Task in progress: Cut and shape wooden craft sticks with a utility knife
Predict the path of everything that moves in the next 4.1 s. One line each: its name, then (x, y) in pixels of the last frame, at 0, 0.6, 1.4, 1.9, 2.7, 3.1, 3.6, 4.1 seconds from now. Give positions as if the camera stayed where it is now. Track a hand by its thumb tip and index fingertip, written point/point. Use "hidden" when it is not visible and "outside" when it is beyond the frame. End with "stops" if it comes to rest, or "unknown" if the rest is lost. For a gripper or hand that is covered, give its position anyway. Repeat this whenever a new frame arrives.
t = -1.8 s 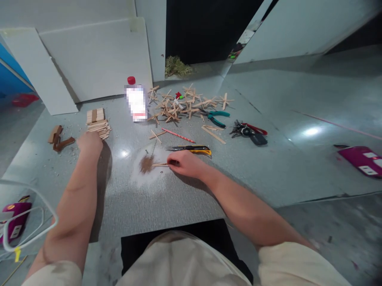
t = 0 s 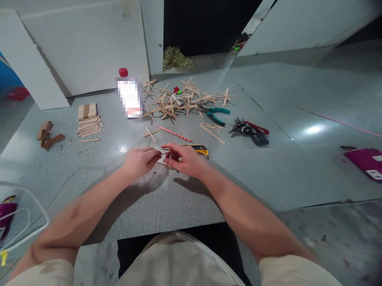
wooden craft stick: (165, 154) (175, 147) (175, 159) (177, 155) (170, 161) (172, 163) (177, 162) (173, 159)
left hand: (158, 156)/(160, 157) (154, 159)/(155, 163) stops
right hand: (163, 159)/(159, 152) (175, 148)/(175, 148) (168, 159)/(166, 161) (173, 159)/(167, 163) (167, 164)/(165, 167) (167, 164)/(164, 168) (171, 159)/(167, 161) (168, 161)/(168, 164)

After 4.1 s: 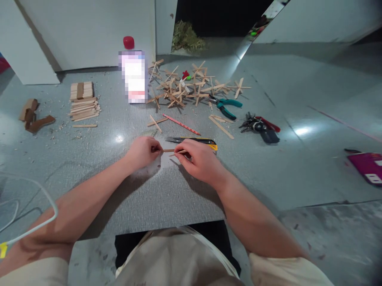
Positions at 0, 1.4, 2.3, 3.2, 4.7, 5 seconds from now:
wooden craft stick: (181, 153) (172, 153) (174, 152) (189, 141) (182, 149) (183, 147)
left hand: (158, 152)/(161, 155) (158, 152)/(161, 155) (159, 152)/(160, 155) (160, 150)/(164, 151) (162, 145)/(164, 145) (162, 144)/(165, 145)
right hand: (175, 154)/(175, 158) (172, 153)/(162, 155) (170, 152)/(163, 155) (184, 141)/(178, 145) (173, 150)/(171, 148) (175, 149)/(174, 147)

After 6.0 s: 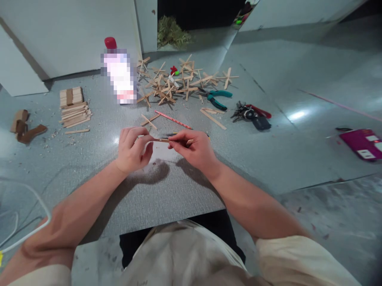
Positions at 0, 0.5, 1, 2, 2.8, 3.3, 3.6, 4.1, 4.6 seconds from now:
wooden craft stick: (174, 141) (172, 143) (172, 144) (176, 148) (189, 144) (174, 151) (173, 150) (169, 154) (174, 153)
wooden craft stick: (160, 140) (161, 141) (162, 141) (158, 140) (165, 152) stops
left hand: (151, 144)/(154, 140) (156, 145)/(158, 145) (153, 146)/(161, 145) (154, 142)/(154, 133) (158, 149)/(161, 151) (155, 150)/(158, 153) stops
right hand: (167, 145)/(167, 143) (168, 147)/(166, 146) (168, 148)/(164, 146) (167, 150)/(164, 148) (181, 138)/(175, 146) (169, 153)/(168, 156) (170, 153)/(168, 156) (169, 153)/(166, 158) (171, 153)/(172, 156)

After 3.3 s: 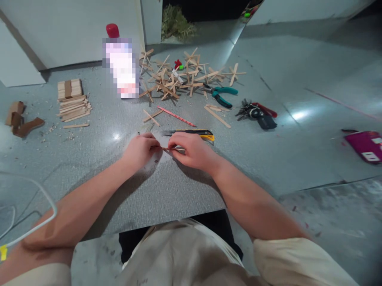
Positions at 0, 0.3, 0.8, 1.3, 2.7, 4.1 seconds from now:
wooden craft stick: (177, 149) (176, 148) (172, 151) (177, 150) hidden (193, 138)
wooden craft stick: (165, 149) (165, 149) (164, 149) (165, 149) (165, 147) (172, 154)
left hand: (157, 147)/(160, 150) (157, 147)/(161, 151) (155, 147)/(159, 151) (156, 148)/(160, 151) (158, 152)/(162, 156) (160, 156)/(162, 160)
right hand: (172, 150)/(170, 154) (173, 150)/(171, 154) (171, 151)/(169, 155) (174, 151)/(175, 154) (173, 153)/(166, 153) (182, 138)/(182, 140)

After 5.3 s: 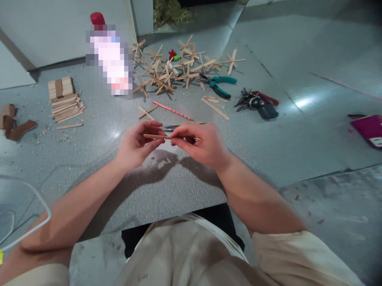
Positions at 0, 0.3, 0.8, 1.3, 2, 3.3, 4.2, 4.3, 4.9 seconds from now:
wooden craft stick: (184, 139) (183, 139) (179, 142) (181, 145) (183, 143) (170, 153) (165, 150) (161, 151) (156, 152)
wooden craft stick: (156, 137) (157, 136) (157, 141) (162, 141) (163, 142) (154, 149) (152, 148) (150, 148) (149, 151)
white charging cable with yellow tag: (50, 215) (50, 215) (50, 215) (50, 215) (50, 215) hidden hidden (6, 211) (11, 196)
left hand: (163, 143)/(162, 129) (166, 144)/(161, 131) (157, 144)/(162, 142) stops
right hand: (170, 142)/(170, 142) (170, 143)/(169, 142) (173, 143)/(170, 145) (172, 147)/(167, 149) (168, 150)/(163, 152) (163, 154)/(161, 153) (166, 153)/(158, 152) (167, 153)/(154, 151) (150, 127)/(139, 122)

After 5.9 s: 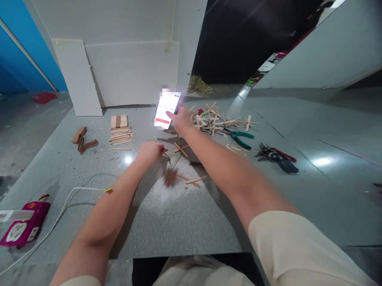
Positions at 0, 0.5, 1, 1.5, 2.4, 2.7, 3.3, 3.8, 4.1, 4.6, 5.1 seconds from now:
smartphone with lit screen: (167, 110) (182, 115) (182, 116) (179, 115) (168, 117) (158, 118) (165, 121) stops
white charging cable with yellow tag: (75, 189) (78, 187) (78, 187) (79, 186) (78, 186) (73, 182) (75, 170) (77, 169) (76, 169) (80, 169) (80, 169)
left hand: (165, 149)/(161, 155) (159, 132)/(163, 134) (159, 133)/(161, 133) (157, 133)/(159, 135) (155, 135)/(151, 116) (144, 133)/(144, 115) (150, 130)/(153, 115) (156, 127)/(156, 114) (153, 129)/(154, 111) (161, 142)/(162, 140) (184, 175)/(187, 175)
right hand: (165, 110)/(169, 105) (184, 110)/(179, 111) (185, 111)/(176, 113) (178, 116)/(182, 107) (160, 117)/(160, 116) (161, 119)/(162, 117) (171, 122)/(172, 121) unknown

